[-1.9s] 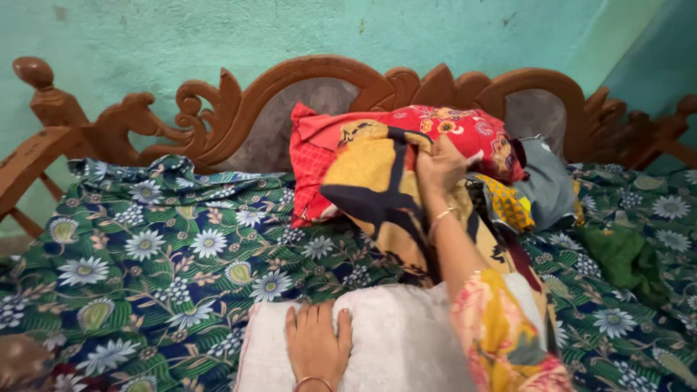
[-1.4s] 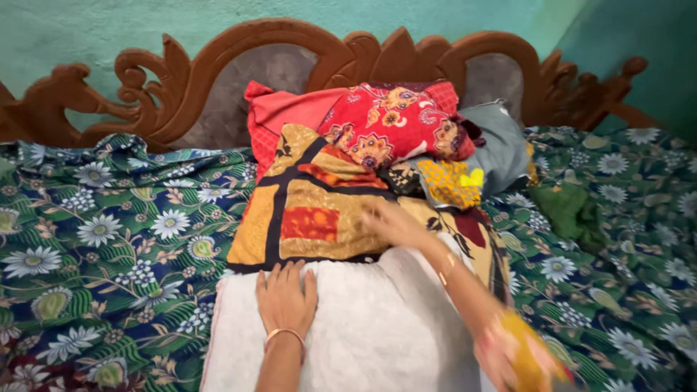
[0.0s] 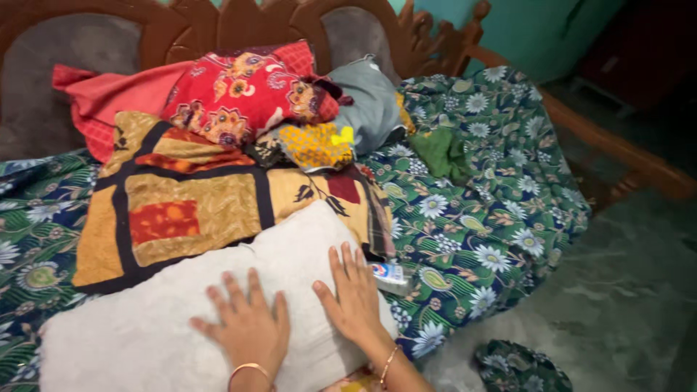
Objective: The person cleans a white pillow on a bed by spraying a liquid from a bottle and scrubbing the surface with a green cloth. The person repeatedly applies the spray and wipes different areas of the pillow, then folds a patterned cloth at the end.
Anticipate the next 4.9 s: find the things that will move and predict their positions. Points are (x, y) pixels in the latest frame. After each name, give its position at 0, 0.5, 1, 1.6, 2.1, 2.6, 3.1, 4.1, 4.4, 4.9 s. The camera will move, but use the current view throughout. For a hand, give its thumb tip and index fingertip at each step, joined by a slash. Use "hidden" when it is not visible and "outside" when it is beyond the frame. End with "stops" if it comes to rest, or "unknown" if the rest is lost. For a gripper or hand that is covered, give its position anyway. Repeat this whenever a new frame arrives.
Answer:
green cloth: (442, 154) (442, 154) (442, 154) (368, 252) (260, 291) outside outside stops
clear spray bottle with blue nozzle: (390, 275) (390, 275) (390, 275) hidden hidden (403, 301) outside (247, 378) (175, 333) (148, 282)
left hand: (284, 293)/(255, 268) (383, 278)/(366, 244) (361, 273)/(356, 259) (393, 282)/(354, 246) (249, 318)/(214, 286) outside (217, 357)/(198, 318) (285, 320)/(283, 319) (205, 272)/(200, 278) (173, 238)/(148, 245)
right hand: (318, 282)/(333, 247) (425, 243)/(428, 229) (420, 194)/(432, 184) (403, 283)/(400, 275) (380, 279)/(372, 257) (407, 325)/(408, 290) outside/(226, 377) (351, 249)/(367, 238) (349, 224)/(386, 227) (339, 215)/(353, 212)

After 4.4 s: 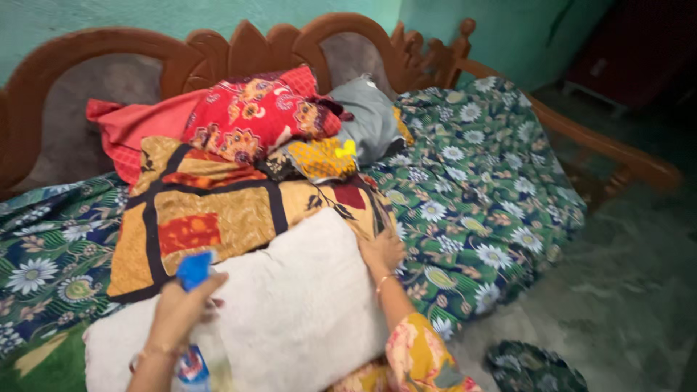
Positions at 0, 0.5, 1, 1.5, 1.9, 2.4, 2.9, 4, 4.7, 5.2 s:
white pillow: (256, 321) (256, 321) (256, 321) (256, 321) (253, 346) (259, 326) (242, 335) stops
orange and red patchwork pillow: (245, 212) (242, 212) (272, 174) (110, 201) stops
clear spray bottle with blue nozzle: (196, 332) (170, 291) (117, 291) outside outside outside outside outside outside outside
left hand: (221, 277)/(216, 283) (191, 249)/(168, 257) (115, 227)/(96, 243) outside outside (105, 381)/(78, 380) outside outside (161, 382)/(172, 345) outside/(199, 368)
right hand: (352, 231)/(388, 233) (342, 222)/(355, 220) (327, 166)/(355, 151) (299, 244)/(309, 219) (334, 276)/(352, 269) (352, 250)/(368, 252) (266, 309)/(265, 293) (270, 312)/(267, 294) outside/(186, 372) outside

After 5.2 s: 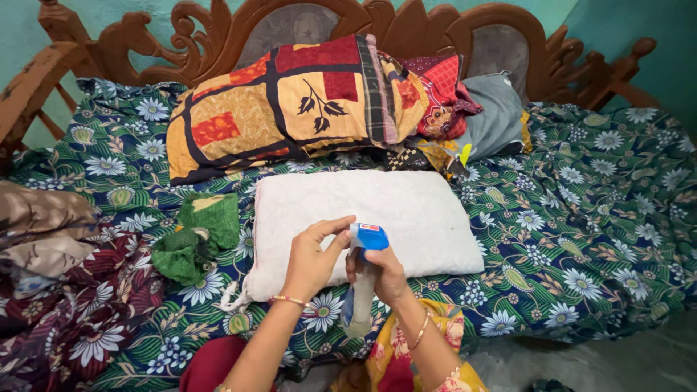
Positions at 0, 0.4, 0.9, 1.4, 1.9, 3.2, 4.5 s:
clear spray bottle with blue nozzle: (362, 283) (367, 275) (382, 266) (382, 273) (372, 261) (459, 256) (485, 298)
left hand: (347, 234)/(352, 219) (326, 233)/(327, 216) (266, 258)/(260, 248) (266, 256)/(260, 246) (265, 255)/(261, 247) (334, 255)/(319, 227) (334, 255)/(320, 228)
right hand: (371, 253)/(350, 248) (343, 255)/(342, 254) (345, 264)/(358, 255) (339, 276)/(355, 267) (334, 258)/(350, 249) (433, 225)/(450, 232) (447, 278)/(457, 271)

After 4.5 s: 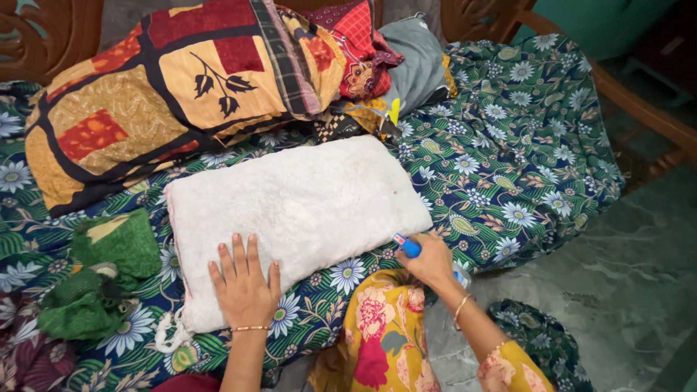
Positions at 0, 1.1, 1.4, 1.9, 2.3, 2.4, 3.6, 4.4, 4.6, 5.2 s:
green cloth: (100, 274) (100, 274) (100, 274) (100, 274) (100, 274) (100, 274) (234, 271) (350, 199) (277, 247) (390, 201)
clear spray bottle with blue nozzle: (438, 265) (306, 268) (304, 209) (415, 207) (205, 287) (127, 335) (161, 285) (167, 277) stops
left hand: (274, 262)/(250, 237) (162, 283)/(163, 263) (166, 278)/(172, 261) (201, 254)/(178, 247) (184, 285)/(168, 253) (90, 326)/(81, 289) (181, 246)/(142, 251) (185, 251)/(142, 248) (190, 253)/(147, 247) (191, 257)/(144, 245)
right hand: (398, 254)/(407, 244) (244, 291)/(257, 275) (242, 212)/(258, 200) (382, 177)/(394, 182) (178, 280)/(187, 235) (131, 310)/(76, 262) (251, 278)/(240, 262) (341, 213)/(340, 201) (288, 261)/(278, 247) (391, 212)/(391, 195)

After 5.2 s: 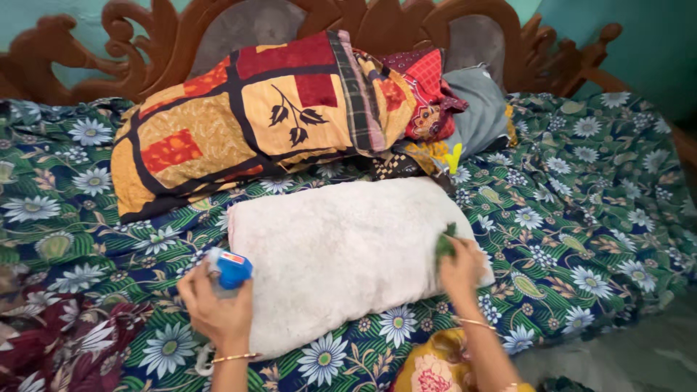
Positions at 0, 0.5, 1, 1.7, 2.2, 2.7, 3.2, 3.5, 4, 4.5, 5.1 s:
green cloth: (445, 244) (345, 227) (365, 216) (311, 284) (373, 206) (267, 263) (257, 206) (282, 244) (341, 191) (269, 257) (380, 190)
clear spray bottle with blue nozzle: (227, 292) (215, 314) (242, 314) (227, 309) (220, 309) (210, 299) (210, 300) (211, 300) (211, 299) (202, 298) (209, 303)
left hand: (246, 275)/(207, 257) (229, 286)/(211, 264) (288, 302)/(280, 291) (267, 281)/(258, 274) (263, 271)/(252, 275) (245, 250)/(231, 253) (246, 254)/(232, 254) (255, 254)/(239, 251) (253, 249)/(237, 267) (233, 252)/(218, 247) (251, 254)/(233, 254)
right hand: (447, 256)/(449, 238) (354, 237)/(343, 223) (371, 234)/(367, 213) (270, 319)/(268, 306) (374, 223)/(373, 202) (272, 267)/(251, 256) (256, 218)/(244, 215) (296, 253)/(283, 251) (339, 195)/(335, 189) (245, 288)/(244, 283) (386, 203)/(387, 197)

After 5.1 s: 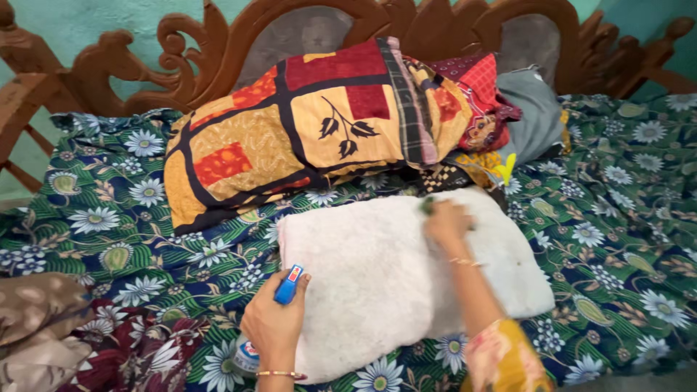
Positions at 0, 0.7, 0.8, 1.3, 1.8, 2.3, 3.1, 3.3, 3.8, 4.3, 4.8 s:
green cloth: (431, 208) (520, 254) (507, 255) (499, 262) (449, 267) (471, 270) (537, 296) (537, 295) (464, 269) (535, 264) (476, 247)
clear spray bottle with blue nozzle: (267, 327) (302, 357) (330, 369) (391, 345) (413, 309) (404, 306) (455, 293) (461, 288) (446, 262) (431, 274) (415, 276)
left hand: (307, 277)/(288, 275) (373, 306)/(348, 294) (414, 321)/(389, 308) (472, 307)/(447, 310) (484, 263)/(455, 260) (467, 279)/(449, 269) (530, 288)/(514, 280) (532, 280)/(519, 273) (490, 230)/(464, 227) (467, 245)/(450, 243) (474, 239)/(451, 234)
right hand: (436, 221)/(436, 214) (518, 268)/(519, 250) (505, 272)/(505, 253) (498, 280)/(503, 260) (452, 283)/(450, 275) (471, 296)/(466, 272) (538, 312)/(539, 292) (540, 313)/(540, 292) (470, 284)/(469, 260) (542, 274)/(536, 253) (489, 263)/(475, 243)

